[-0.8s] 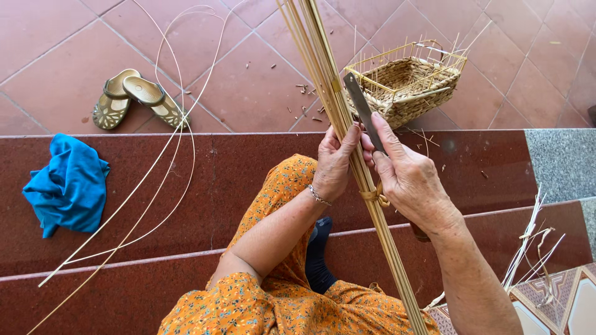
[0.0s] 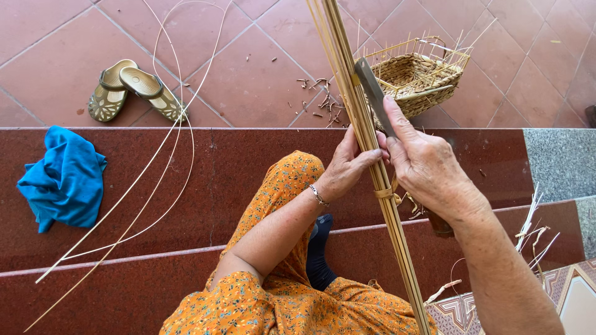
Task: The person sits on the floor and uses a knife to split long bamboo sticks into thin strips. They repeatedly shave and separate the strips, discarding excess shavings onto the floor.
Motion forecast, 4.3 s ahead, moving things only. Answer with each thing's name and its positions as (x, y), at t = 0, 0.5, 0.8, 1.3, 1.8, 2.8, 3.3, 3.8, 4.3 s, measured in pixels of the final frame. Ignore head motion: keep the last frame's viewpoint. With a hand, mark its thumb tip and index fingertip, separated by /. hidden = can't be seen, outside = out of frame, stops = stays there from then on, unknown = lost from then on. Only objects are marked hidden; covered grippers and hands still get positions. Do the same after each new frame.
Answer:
bundle of bamboo strips: (377, 167) (379, 172) (378, 178) (376, 175) (375, 177) (379, 181) (379, 175) (374, 165) (373, 162)
knife with wooden handle: (399, 144) (402, 156) (396, 156) (387, 151) (382, 150) (417, 174) (419, 140) (386, 85) (399, 80)
left hand: (380, 150)/(377, 122) (379, 161)/(377, 122) (378, 161)/(378, 126) (375, 164)/(374, 123) (373, 164)/(374, 129) (370, 150)/(374, 125) (364, 148)/(367, 131) (368, 151)/(369, 126) (360, 135)/(324, 107)
right hand: (389, 140)/(389, 92) (389, 158)/(396, 107) (388, 159)/(395, 111) (381, 156)/(388, 110) (375, 153)/(383, 109) (408, 181)/(424, 139) (391, 151)/(424, 110) (359, 103)/(372, 75) (367, 99)/(379, 71)

